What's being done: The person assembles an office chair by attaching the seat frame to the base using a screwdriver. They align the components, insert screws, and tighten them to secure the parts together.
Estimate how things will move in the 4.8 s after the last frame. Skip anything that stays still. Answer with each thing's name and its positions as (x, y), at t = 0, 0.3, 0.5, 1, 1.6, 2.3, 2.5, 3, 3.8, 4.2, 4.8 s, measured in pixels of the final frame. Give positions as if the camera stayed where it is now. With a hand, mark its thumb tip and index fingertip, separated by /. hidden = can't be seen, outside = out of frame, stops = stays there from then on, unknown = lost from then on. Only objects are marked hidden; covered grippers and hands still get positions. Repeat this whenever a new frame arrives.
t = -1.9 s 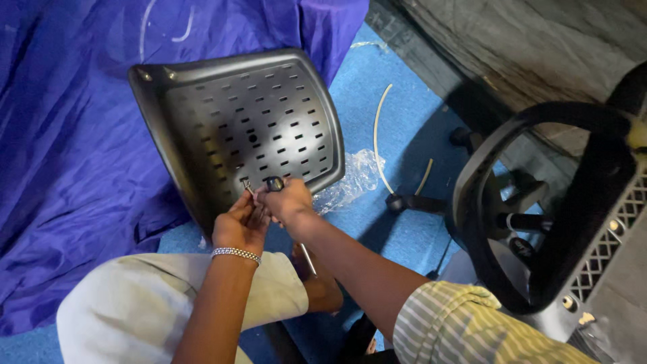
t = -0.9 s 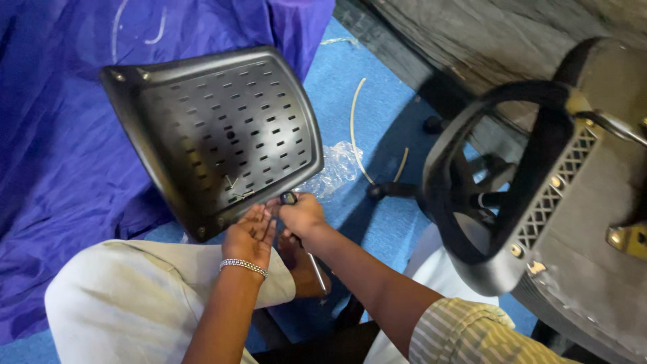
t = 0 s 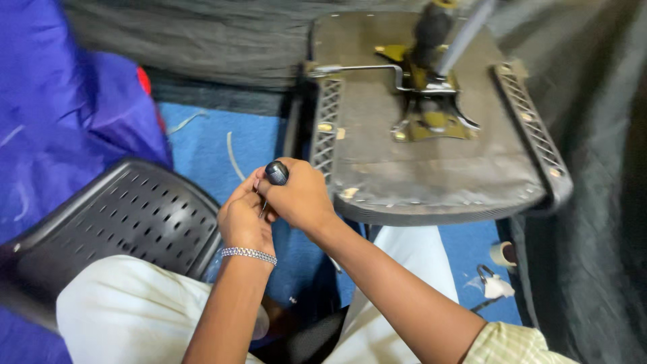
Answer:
black-handled screwdriver: (278, 175) (336, 178) (341, 187) (341, 186) (345, 183) (396, 231) (413, 244) (466, 240) (429, 224) (424, 220) (445, 236)
office chair seat with armrests: (425, 116) (425, 116) (425, 116) (425, 116) (411, 120) (410, 121) (396, 111) (386, 114) (384, 111) (395, 111) (391, 125)
left hand: (256, 192)/(267, 169) (301, 186)/(297, 165) (308, 183)/(305, 176) (308, 182)/(310, 177) (320, 187)/(321, 183) (339, 201)/(344, 211) (362, 206)/(364, 216) (338, 178)/(339, 182) (351, 233)/(373, 177) (330, 230)/(375, 177) (350, 259)/(389, 201)
right hand: (256, 178)/(259, 183) (321, 181)/(329, 181) (324, 189)/(333, 183) (324, 190)/(330, 180) (333, 188)/(349, 177) (362, 201)/(375, 180) (384, 211)/(393, 191) (448, 208)/(450, 191) (409, 209)/(434, 213) (406, 207)/(436, 207) (428, 227)/(452, 212)

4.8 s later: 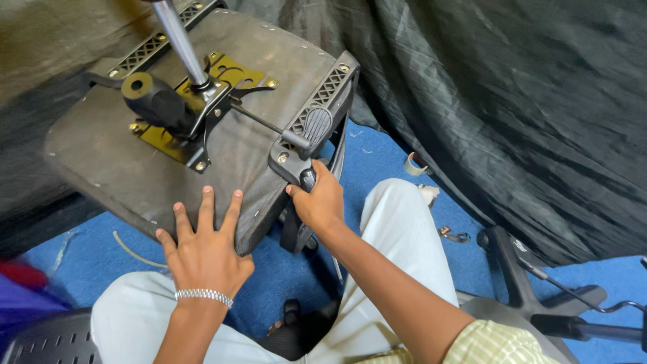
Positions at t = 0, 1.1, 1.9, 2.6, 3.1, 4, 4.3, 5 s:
black-handled screwdriver: (309, 184) (329, 128) (310, 113) (294, 106) (278, 120) (288, 107) (290, 110) (284, 108)
office chair seat with armrests: (197, 123) (214, 132) (200, 133) stops
armrest screw: (282, 158) (282, 158) (313, 160) (303, 164) hidden hidden hidden (281, 156)
left hand: (244, 258)/(238, 188) (291, 176)/(288, 150) (292, 176)/(292, 158) (288, 176)/(289, 161) (288, 175)/(283, 165) (293, 176)/(288, 164) (294, 175)/(288, 165) (293, 184)/(285, 156)
right hand: (289, 186)/(303, 161) (318, 73)/(320, 100) (285, 76)/(289, 101) (267, 96)/(293, 67) (252, 129)/(267, 83) (279, 111)/(282, 83) (276, 107)/(298, 82) (273, 108)/(280, 78)

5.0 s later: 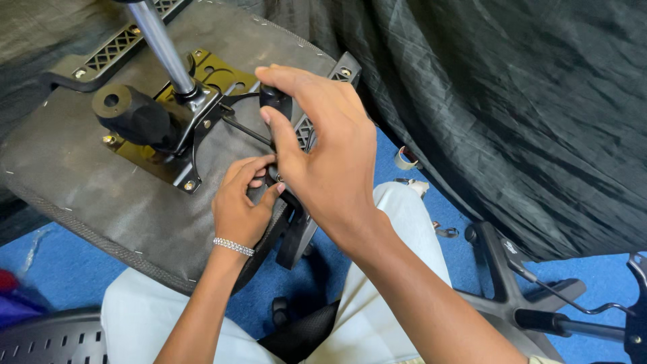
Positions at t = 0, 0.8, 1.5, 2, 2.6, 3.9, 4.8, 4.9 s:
black-handled screwdriver: (275, 113) (299, 129) (281, 108) (291, 117) (282, 116) (286, 118) (269, 116) (274, 125)
left hand: (281, 188)/(272, 158) (281, 186)/(277, 167) (281, 185)/(277, 166) (282, 187)/(277, 168) (282, 186)/(278, 170) (283, 187)/(278, 168) (278, 189)/(274, 170) (279, 191)/(271, 175)
right hand: (262, 112)/(271, 79) (260, 110)/(294, 109) (269, 94)/(285, 63) (267, 108)/(306, 94) (258, 105)/(273, 84) (257, 123)/(275, 95) (261, 123)/(262, 91) (238, 130)/(262, 91)

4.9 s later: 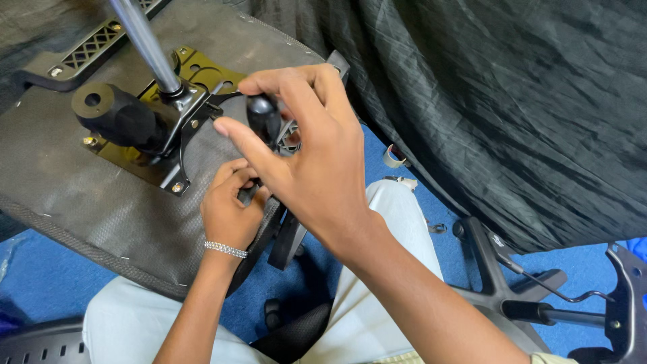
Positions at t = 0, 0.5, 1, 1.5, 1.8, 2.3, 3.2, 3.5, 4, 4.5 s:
black-handled screwdriver: (265, 123) (268, 123) (271, 122) (276, 119) (267, 113) (263, 111) (270, 120) (269, 115) (270, 117) (272, 110)
left hand: (268, 191)/(260, 175) (271, 189)/(265, 174) (271, 187)/(266, 170) (270, 189)/(266, 170) (269, 189)/(264, 168) (270, 187)/(258, 159) (269, 187)/(264, 165) stops
right hand: (230, 128)/(253, 89) (242, 127)/(253, 89) (247, 124)/(257, 99) (248, 116)/(271, 89) (258, 113)/(248, 70) (262, 112)/(253, 72) (255, 115)/(258, 90) (252, 123)/(260, 70) (246, 121)/(255, 76) (259, 108)/(264, 73)

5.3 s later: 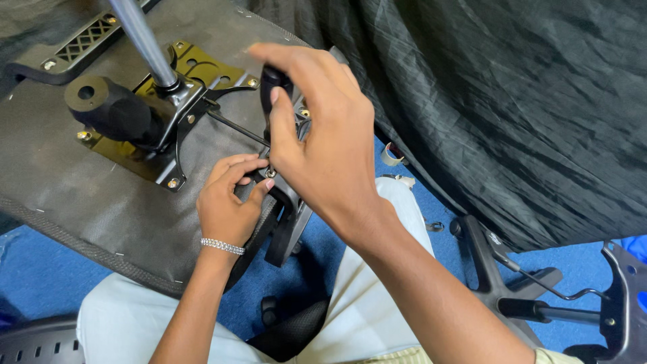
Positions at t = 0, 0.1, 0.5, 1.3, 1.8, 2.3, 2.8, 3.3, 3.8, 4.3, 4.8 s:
right hand: (271, 92)/(258, 56) (269, 93)/(267, 55) (268, 93)/(254, 54) (249, 108)/(263, 75) (256, 106)/(256, 77) (244, 102)/(260, 68) (255, 107)/(270, 88) (265, 108)/(276, 65) (262, 114)/(269, 62) (245, 110)/(255, 78) (254, 105)/(260, 78)

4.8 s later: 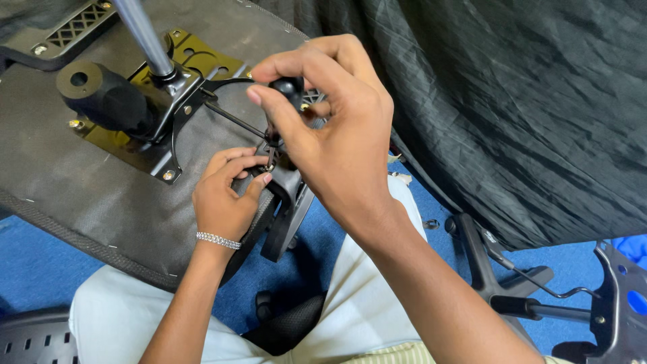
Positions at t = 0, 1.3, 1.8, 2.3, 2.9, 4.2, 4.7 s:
black-handled screwdriver: (283, 105) (273, 105) (275, 113) (272, 130) (273, 139) (330, 167) (324, 165)
left hand: (268, 178)/(265, 158) (268, 179)/(263, 158) (265, 177)/(257, 159) (271, 174)/(260, 161) (270, 174)/(255, 161) (274, 164)/(262, 160) (279, 166)/(267, 162)
right hand: (260, 97)/(268, 69) (264, 116)/(261, 73) (261, 124)/(258, 78) (242, 146)/(253, 99) (241, 134)/(230, 97) (284, 157)/(293, 132) (288, 154)/(293, 134)

